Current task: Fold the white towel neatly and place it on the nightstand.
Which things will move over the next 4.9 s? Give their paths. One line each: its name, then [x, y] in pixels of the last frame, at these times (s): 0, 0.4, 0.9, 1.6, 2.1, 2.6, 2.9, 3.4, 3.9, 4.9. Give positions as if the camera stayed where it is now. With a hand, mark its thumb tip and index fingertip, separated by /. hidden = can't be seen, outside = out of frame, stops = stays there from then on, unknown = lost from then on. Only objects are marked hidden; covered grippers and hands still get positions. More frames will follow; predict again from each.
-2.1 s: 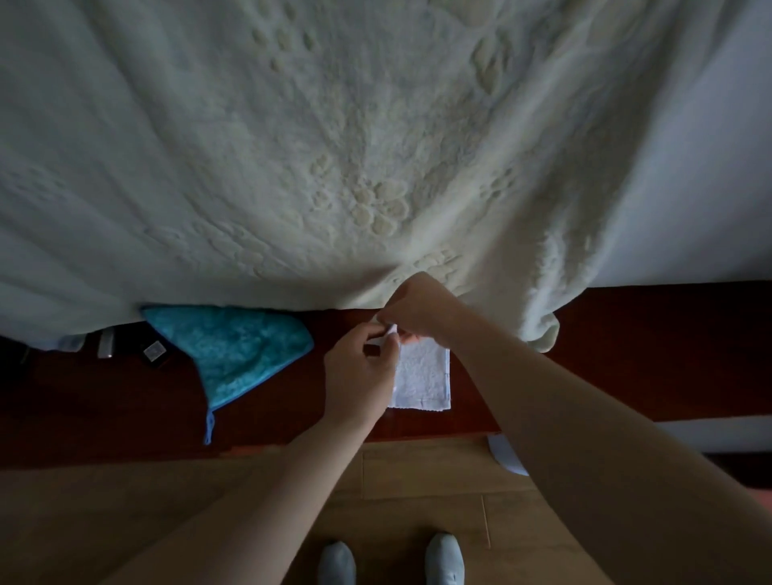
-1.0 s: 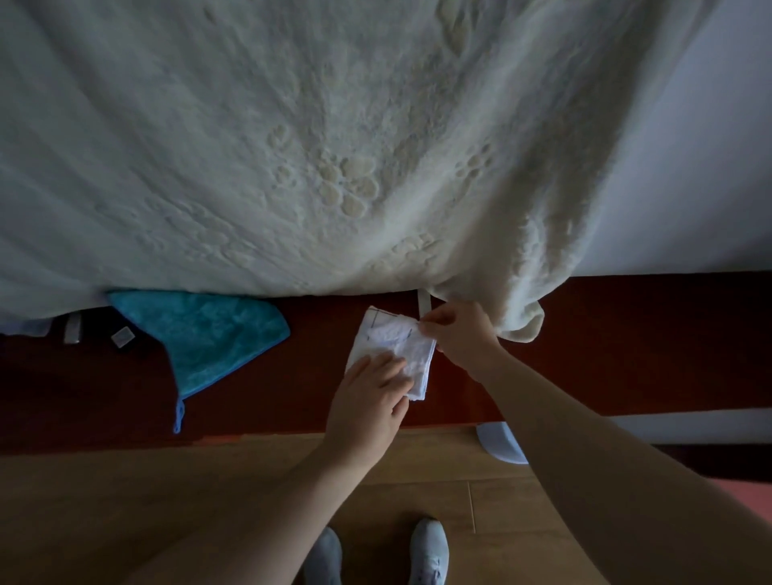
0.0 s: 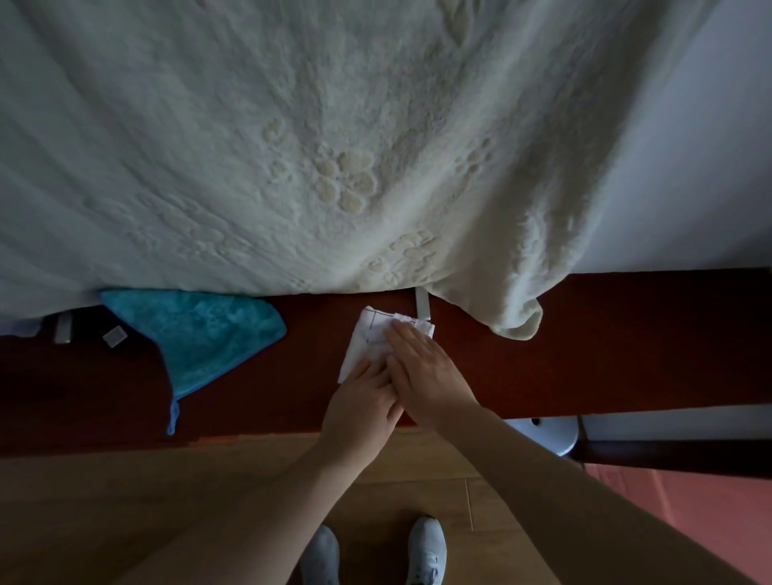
white towel: [376, 340] [382, 346] [387, 349] [390, 346] [389, 347] [388, 353] [386, 353] [387, 354] [398, 338] [451, 342]
left hand: [411, 395]/[413, 375] [372, 386]/[377, 361] [385, 358]/[379, 310] [388, 353]/[385, 310] [386, 354]/[381, 310] [358, 339]/[340, 306] [369, 312]/[349, 303] [370, 333]/[372, 315] [371, 324]/[378, 316] [399, 343]/[387, 345]
right hand: [394, 356]/[389, 328] [397, 369]/[390, 332] [398, 371]/[402, 328] [391, 363]/[404, 321] [390, 365]/[404, 321] [411, 357]/[428, 319] [425, 330]/[442, 314] [424, 336]/[431, 322] [428, 316]/[434, 307] [479, 302]/[473, 292]

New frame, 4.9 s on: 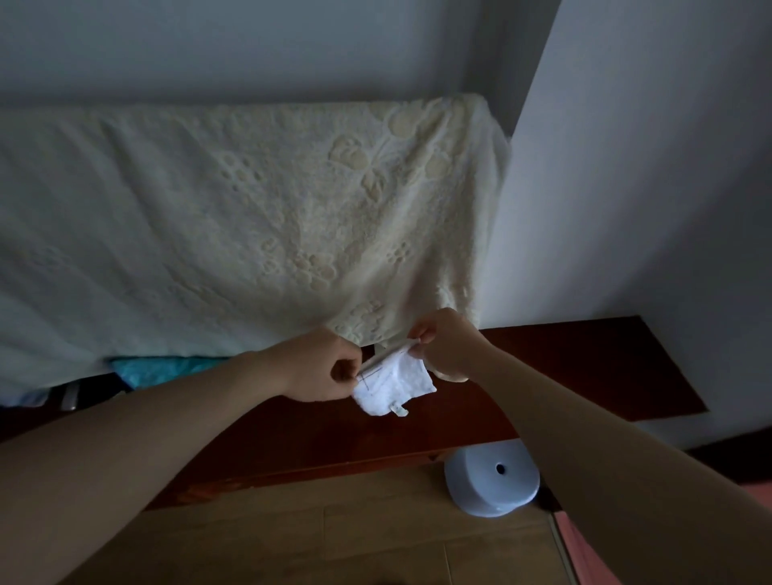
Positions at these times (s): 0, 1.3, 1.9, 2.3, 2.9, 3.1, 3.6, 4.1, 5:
white towel: [393, 379] [317, 322] [157, 279] outside outside outside hidden hidden hidden
left hand: [355, 380]/[346, 382] [268, 293]/[266, 292] [51, 246]/[69, 235] outside outside outside unknown
right hand: [413, 349]/[409, 342] [353, 284]/[352, 278] [193, 195]/[184, 214] outside outside outside unknown

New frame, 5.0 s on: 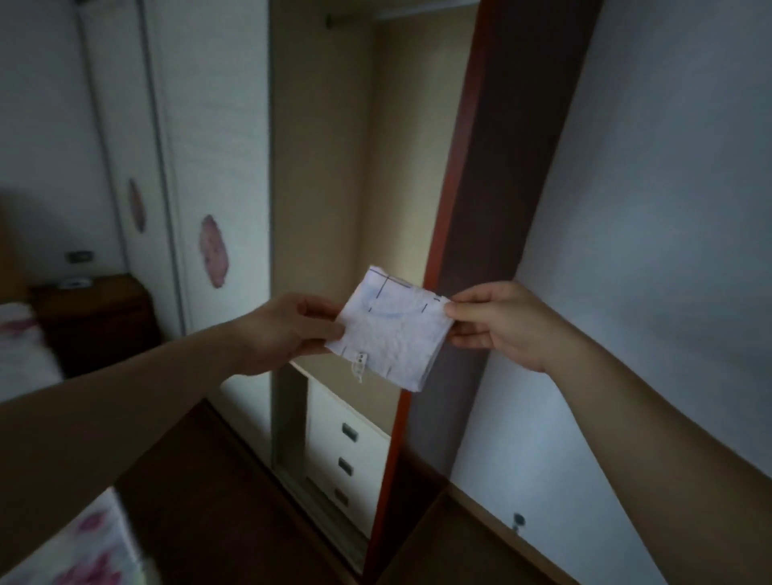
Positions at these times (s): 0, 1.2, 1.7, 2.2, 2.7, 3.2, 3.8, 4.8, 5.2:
white towel: [391, 328] [119, 195] [114, 177] [75, 160] [70, 155] [46, 139] [57, 154] [104, 253] [111, 266]
left hand: [339, 336]/[351, 328] [80, 212]/[83, 206] [77, 192]/[77, 189] [48, 171]/[54, 167] [49, 164]/[51, 163] [24, 149]/[26, 148] [45, 165]/[47, 163] [97, 262]/[95, 261] [105, 273]/[104, 274]
right hand: [447, 312]/[446, 309] [148, 194]/[148, 196] [129, 176]/[129, 179] [96, 163]/[98, 165] [88, 157]/[90, 159] [58, 141]/[57, 143] [75, 157]/[74, 158] [114, 251]/[114, 250] [122, 266]/[120, 263]

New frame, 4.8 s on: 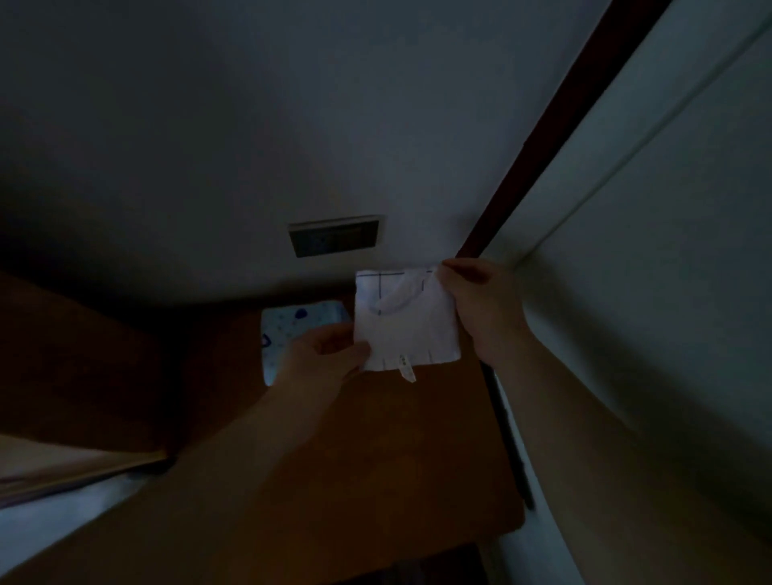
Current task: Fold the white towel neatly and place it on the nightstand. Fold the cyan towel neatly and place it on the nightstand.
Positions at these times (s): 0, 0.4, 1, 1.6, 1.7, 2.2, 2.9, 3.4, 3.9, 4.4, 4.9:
white towel: [405, 318] [409, 329] [420, 323] [412, 330] [413, 332] [422, 345] hidden hidden hidden hidden hidden
left hand: [367, 346]/[362, 330] [381, 350]/[377, 339] [417, 328]/[406, 293] [415, 350]/[398, 308] [414, 350]/[399, 310] [384, 246]/[376, 241] unknown
right hand: [440, 268]/[441, 262] [437, 291]/[437, 284] [411, 323]/[417, 305] [411, 341]/[428, 304] [415, 337]/[425, 304] [418, 226]/[425, 231] unknown

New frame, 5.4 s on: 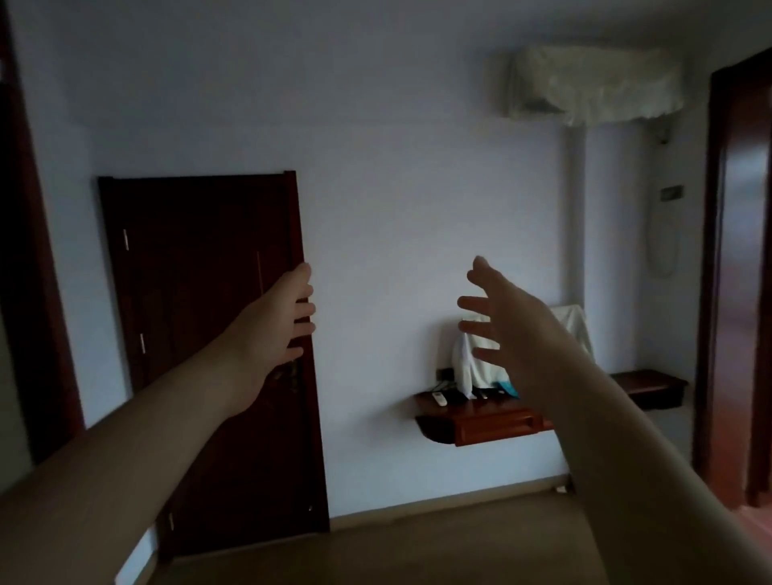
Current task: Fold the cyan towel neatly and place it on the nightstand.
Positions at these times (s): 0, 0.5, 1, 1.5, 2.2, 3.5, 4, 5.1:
left hand: [307, 264]/[318, 281] [299, 266]/[309, 275] [340, 268]/[348, 276] [393, 261]/[400, 267] [458, 263]/[470, 269] [525, 289]/[528, 297] [514, 311]/[518, 318] [507, 379]/[508, 388]
right hand: [476, 261]/[464, 273] [388, 264]/[392, 270] [395, 262]/[402, 268] [434, 258]/[441, 263] [480, 264]/[489, 271] [551, 288]/[552, 292] [540, 310]/[536, 315] [533, 371]/[534, 378]

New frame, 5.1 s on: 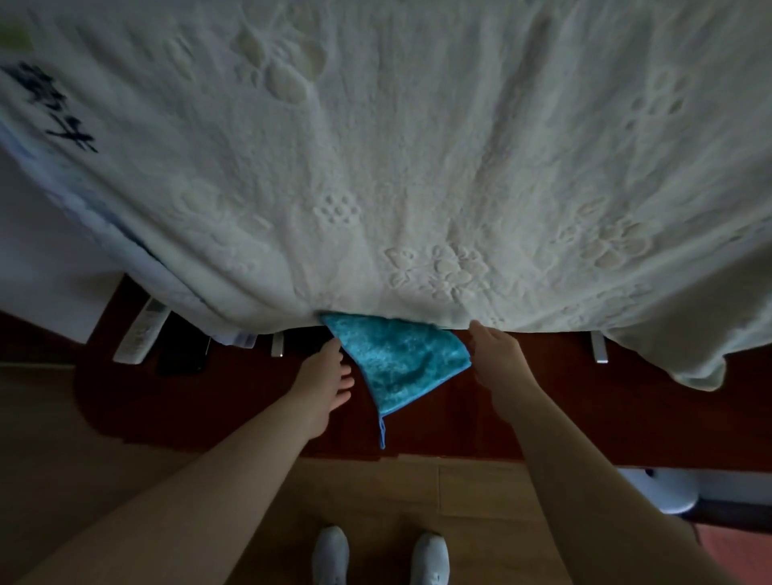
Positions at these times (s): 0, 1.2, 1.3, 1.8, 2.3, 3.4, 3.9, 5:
cyan towel: [398, 358] [401, 352] [400, 353] [413, 353] [501, 256] [470, 338] [455, 383] [448, 371]
left hand: [341, 340]/[346, 355] [392, 407]/[396, 377] [388, 407]/[402, 376] [383, 364]/[377, 368] [412, 196]/[409, 203] [423, 347]/[422, 347] [404, 399]/[402, 403] [400, 336]/[394, 334]
right hand: [468, 321]/[458, 346] [462, 361]/[465, 348] [461, 361]/[456, 346] [469, 356]/[466, 347] [609, 183]/[608, 185] [542, 357]/[541, 353] [511, 410]/[508, 407] [500, 338]/[499, 331]

